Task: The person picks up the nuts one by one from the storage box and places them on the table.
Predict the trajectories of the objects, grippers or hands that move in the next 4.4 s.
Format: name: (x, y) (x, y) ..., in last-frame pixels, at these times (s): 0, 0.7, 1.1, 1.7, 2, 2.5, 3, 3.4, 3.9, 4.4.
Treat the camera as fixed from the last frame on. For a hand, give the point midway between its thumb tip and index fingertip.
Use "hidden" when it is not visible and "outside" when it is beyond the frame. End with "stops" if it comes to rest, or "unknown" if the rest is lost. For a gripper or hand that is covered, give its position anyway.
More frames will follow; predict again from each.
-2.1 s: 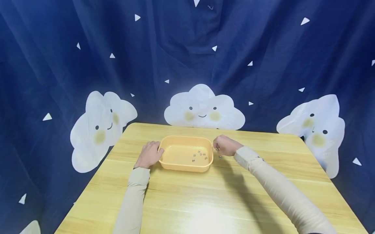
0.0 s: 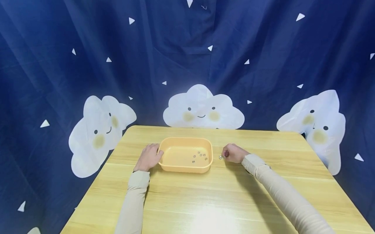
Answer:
right hand: (225, 159) (224, 159) (224, 159) (224, 159) (224, 159) (228, 151) (217, 145) (208, 149) (198, 155) (193, 161)

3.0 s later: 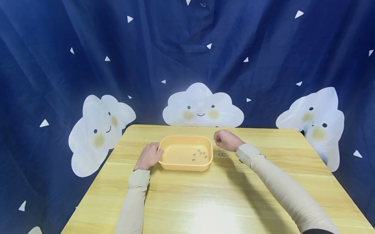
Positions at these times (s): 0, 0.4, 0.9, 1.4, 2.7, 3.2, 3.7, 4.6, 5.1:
right hand: (217, 143) (207, 147) (198, 153) (193, 160) (192, 160) (193, 159) (194, 159) (193, 161) (200, 158)

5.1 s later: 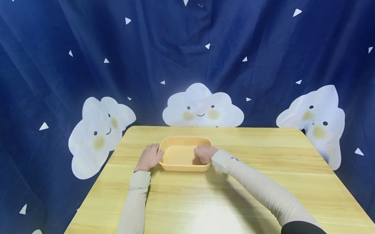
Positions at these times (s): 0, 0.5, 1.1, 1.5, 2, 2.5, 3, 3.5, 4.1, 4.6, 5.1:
small silver hex nut: hidden hidden hidden hidden hidden (214, 148) (215, 148) (220, 149) (224, 152) (226, 154) (227, 155)
right hand: (201, 159) (204, 154) (206, 153) (210, 150) (214, 148) (216, 148) (218, 148) (223, 149) (228, 152) (229, 156) (229, 158)

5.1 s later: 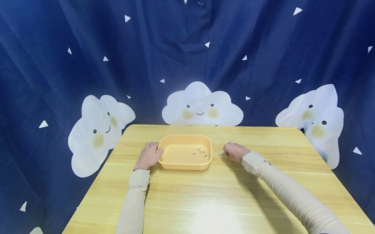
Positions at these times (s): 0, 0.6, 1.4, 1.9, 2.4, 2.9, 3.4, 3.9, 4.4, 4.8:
right hand: (228, 156) (229, 156) (229, 156) (229, 156) (229, 156) (230, 157) (235, 151) (225, 143) (212, 145) (206, 147)

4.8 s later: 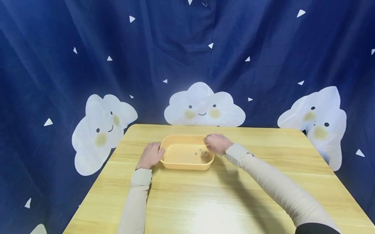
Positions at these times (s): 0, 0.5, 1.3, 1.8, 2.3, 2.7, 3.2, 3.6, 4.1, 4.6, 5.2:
right hand: (209, 148) (204, 152) (205, 154) (204, 155) (203, 155) (202, 156) (202, 156) (201, 157) (201, 158) (201, 157) (205, 155)

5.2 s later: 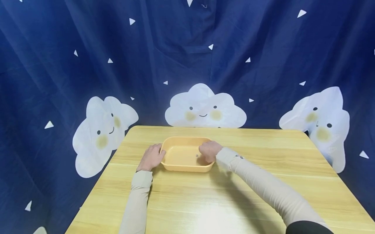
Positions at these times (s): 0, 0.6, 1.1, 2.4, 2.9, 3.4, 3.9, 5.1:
right hand: (205, 156) (211, 153) (213, 150) (232, 153) (235, 157) stops

